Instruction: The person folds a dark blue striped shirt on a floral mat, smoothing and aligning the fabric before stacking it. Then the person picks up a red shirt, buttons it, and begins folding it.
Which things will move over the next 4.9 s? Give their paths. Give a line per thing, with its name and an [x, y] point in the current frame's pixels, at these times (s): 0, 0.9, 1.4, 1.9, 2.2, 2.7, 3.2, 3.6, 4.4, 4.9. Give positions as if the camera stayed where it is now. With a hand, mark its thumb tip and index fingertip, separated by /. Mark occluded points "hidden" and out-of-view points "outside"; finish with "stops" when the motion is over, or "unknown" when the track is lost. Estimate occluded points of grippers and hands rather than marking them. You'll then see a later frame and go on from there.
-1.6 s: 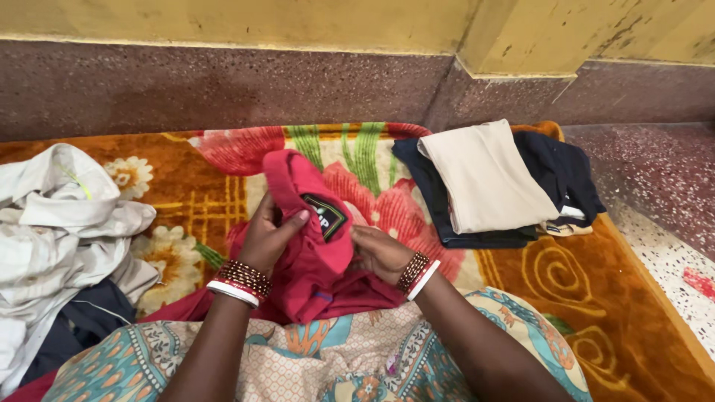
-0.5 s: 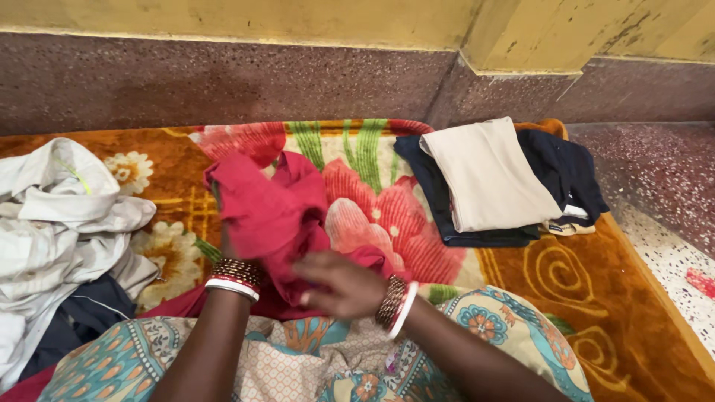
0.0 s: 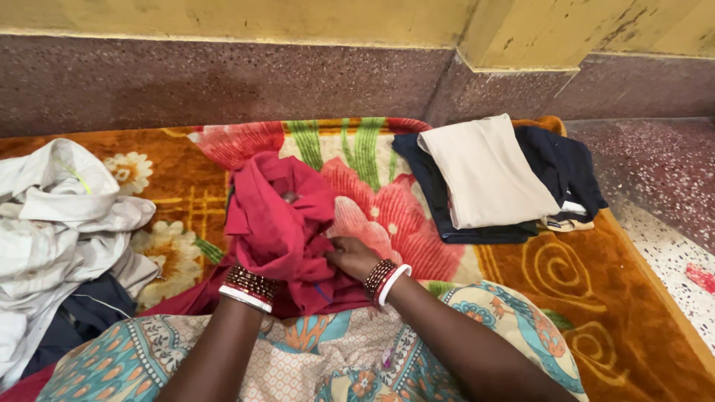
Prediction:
red button-up shirt: [286, 229] [297, 228] [321, 210] [313, 228] [329, 216] [346, 232] [360, 230] [342, 211] [346, 243] [348, 247]
left hand: [258, 203]/[269, 193] [233, 198]/[252, 179] [201, 179]/[187, 162] [247, 190]/[245, 173] [206, 186]/[198, 173] [308, 205]/[305, 186] [277, 243]/[281, 215] [219, 170]/[211, 151] [348, 224]/[346, 217] [336, 218]/[338, 219]
right hand: [325, 248]/[322, 245] [354, 226]/[358, 220] [436, 190]/[429, 182] [369, 232]/[377, 218] [486, 168]/[478, 164] [366, 235]/[372, 191] [425, 185]/[434, 157] [431, 180]/[433, 158] [368, 219]/[360, 202] [372, 212]/[370, 210]

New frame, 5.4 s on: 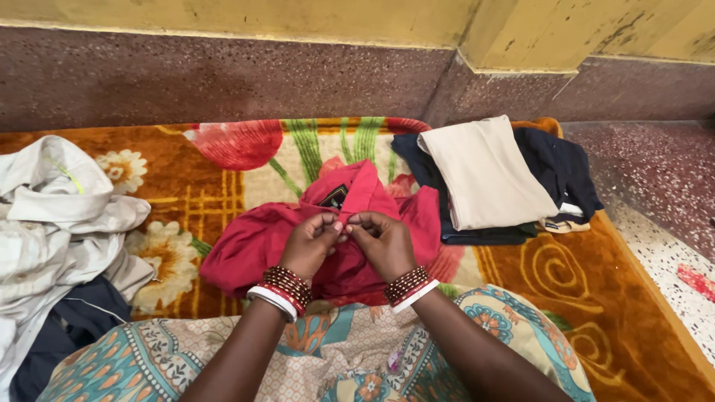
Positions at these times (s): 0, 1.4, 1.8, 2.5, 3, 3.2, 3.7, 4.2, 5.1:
red button-up shirt: [341, 252] [349, 253] [331, 215] [335, 228] [347, 246] [344, 251] [342, 253] [345, 255] [332, 236]
left hand: [339, 225]/[342, 224] [351, 225]/[348, 215] [357, 237]/[345, 224] [300, 197]/[303, 196] [338, 225]/[337, 221] [339, 226]/[339, 222] [338, 224]/[340, 224] [339, 223]/[335, 221] [290, 230]/[287, 217]
right hand: [351, 227]/[350, 223] [362, 219]/[359, 208] [397, 192]/[395, 183] [440, 183]/[437, 173] [361, 221]/[361, 219] [351, 232]/[352, 229] [353, 228]/[352, 230] [350, 230]/[349, 227] [421, 183]/[423, 177]

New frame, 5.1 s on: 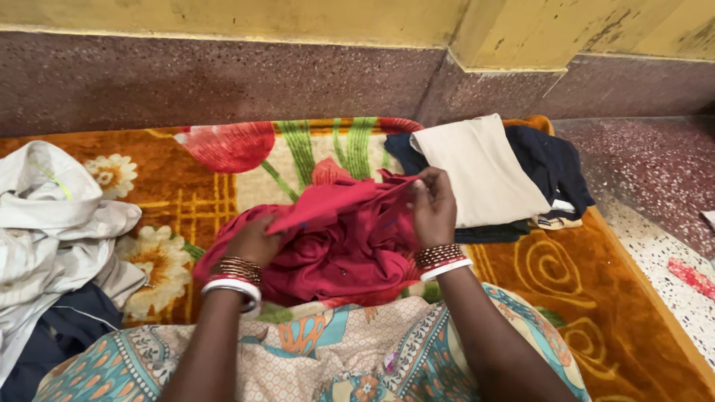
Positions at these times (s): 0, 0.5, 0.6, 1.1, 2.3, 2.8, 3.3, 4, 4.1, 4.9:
red button-up shirt: [330, 237] [319, 234] [329, 237] [342, 244] [346, 249] [345, 253] [333, 232] [326, 241] stops
left hand: [287, 231]/[284, 219] [269, 197]/[253, 181] [319, 211]/[308, 199] [337, 224]/[332, 221] [346, 230]/[340, 226] [337, 226]/[332, 221] [330, 234]/[320, 210] [300, 201]/[308, 194] [292, 199]/[297, 193] [310, 211]/[298, 186]
right hand: [417, 183]/[419, 176] [400, 188]/[399, 183] [391, 191]/[389, 188] [390, 193]/[386, 187] [354, 222]/[359, 224] [349, 226]/[351, 207] [392, 190]/[390, 185] [356, 235]/[362, 226] [392, 202]/[392, 195] [367, 208]/[370, 205]

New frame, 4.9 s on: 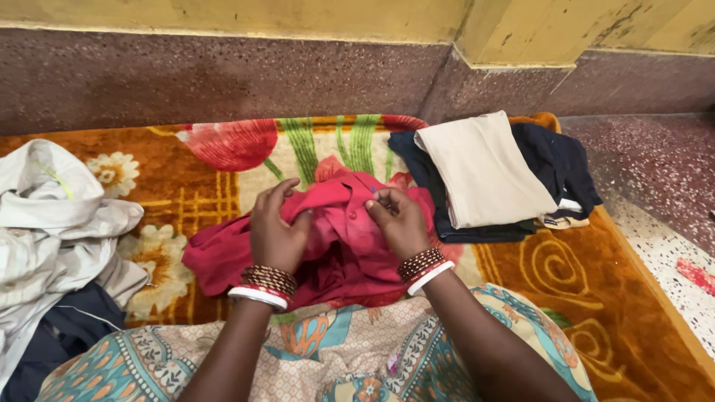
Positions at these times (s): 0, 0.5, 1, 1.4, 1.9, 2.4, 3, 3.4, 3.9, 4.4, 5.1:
red button-up shirt: [330, 237] [347, 244] [343, 244] [343, 246] [346, 246] [349, 246] [309, 227] [305, 227] [346, 243] [347, 243] [310, 222]
left hand: [310, 209]/[298, 184] [346, 222]/[340, 216] [343, 219]/[345, 217] [342, 220]/[344, 217] [346, 218]/[342, 215] [344, 218]/[341, 212] [368, 238]/[358, 228] [368, 232]/[363, 229] [344, 218]/[349, 217] [349, 220]/[350, 220] [362, 233]/[355, 223]
right hand: [369, 205]/[372, 203] [365, 208]/[366, 204] [374, 201]/[372, 199] [356, 222]/[355, 213] [357, 217]/[359, 217] [355, 219]/[355, 212] [405, 181]/[403, 175] [401, 180]/[398, 172] [359, 220]/[357, 214] [361, 218]/[363, 218] [384, 192]/[380, 186]

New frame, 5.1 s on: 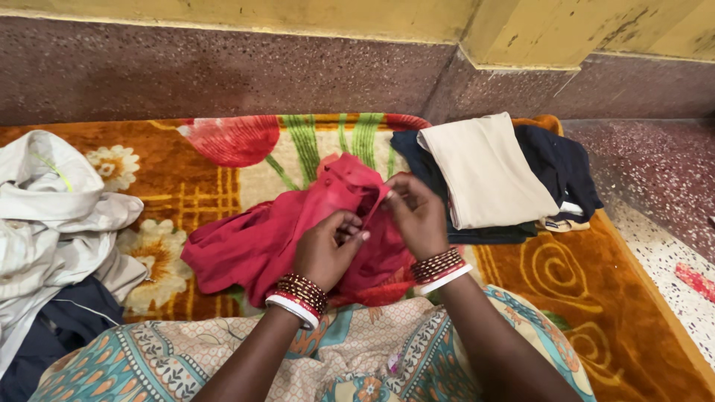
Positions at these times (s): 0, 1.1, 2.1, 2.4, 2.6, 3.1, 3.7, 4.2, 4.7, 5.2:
red button-up shirt: [313, 221] [328, 234] [351, 244] [307, 207] [335, 224] [314, 208] [342, 242] [346, 245] [352, 244] [338, 245]
left hand: [366, 233]/[358, 223] [316, 195]/[313, 189] [351, 214]/[346, 207] [362, 237]/[355, 216] [326, 234]/[320, 224] [383, 241]/[365, 226] [345, 215]/[346, 211] [352, 216]/[351, 214] [350, 217]/[346, 211] [331, 216]/[299, 183]
right hand: [387, 193]/[384, 186] [358, 227]/[353, 225] [362, 220]/[360, 210] [382, 198]/[378, 190] [431, 173]/[428, 168] [418, 179]/[414, 172] [369, 212]/[365, 210] [363, 215]/[364, 217] [363, 220]/[363, 201] [361, 315]/[353, 321]

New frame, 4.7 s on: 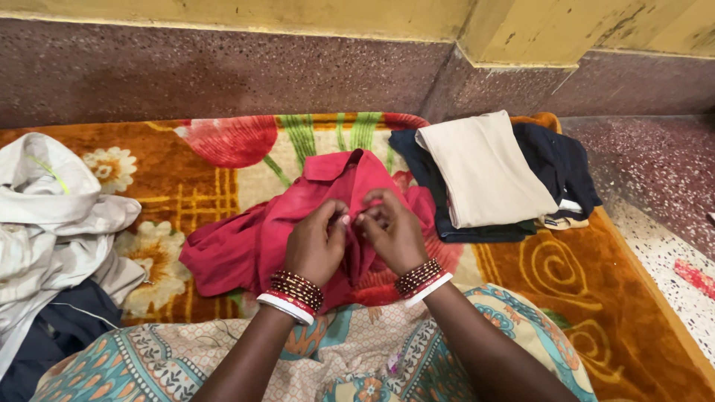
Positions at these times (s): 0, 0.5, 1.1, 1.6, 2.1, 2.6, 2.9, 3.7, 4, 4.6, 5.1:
red button-up shirt: [351, 243] [337, 244] [325, 238] [334, 245] [361, 251] [342, 248] [339, 242] [342, 250] [338, 255] [347, 256] [333, 255]
left hand: [349, 216]/[345, 210] [330, 215]/[298, 182] [385, 287]/[387, 284] [318, 202]/[321, 187] [367, 231]/[359, 222] [293, 228]/[297, 210] [289, 197]/[296, 195] [331, 205]/[329, 205] [344, 215]/[343, 211] [360, 233]/[356, 187] [316, 201]/[321, 191]
right hand: [362, 219]/[362, 200] [360, 314]/[352, 321] [379, 217]/[379, 208] [387, 246]/[365, 238] [383, 217]/[378, 206] [460, 176]/[459, 170] [457, 169]/[456, 160] [366, 211]/[372, 212] [353, 233]/[355, 224] [392, 207]/[385, 186] [353, 236]/[374, 223]

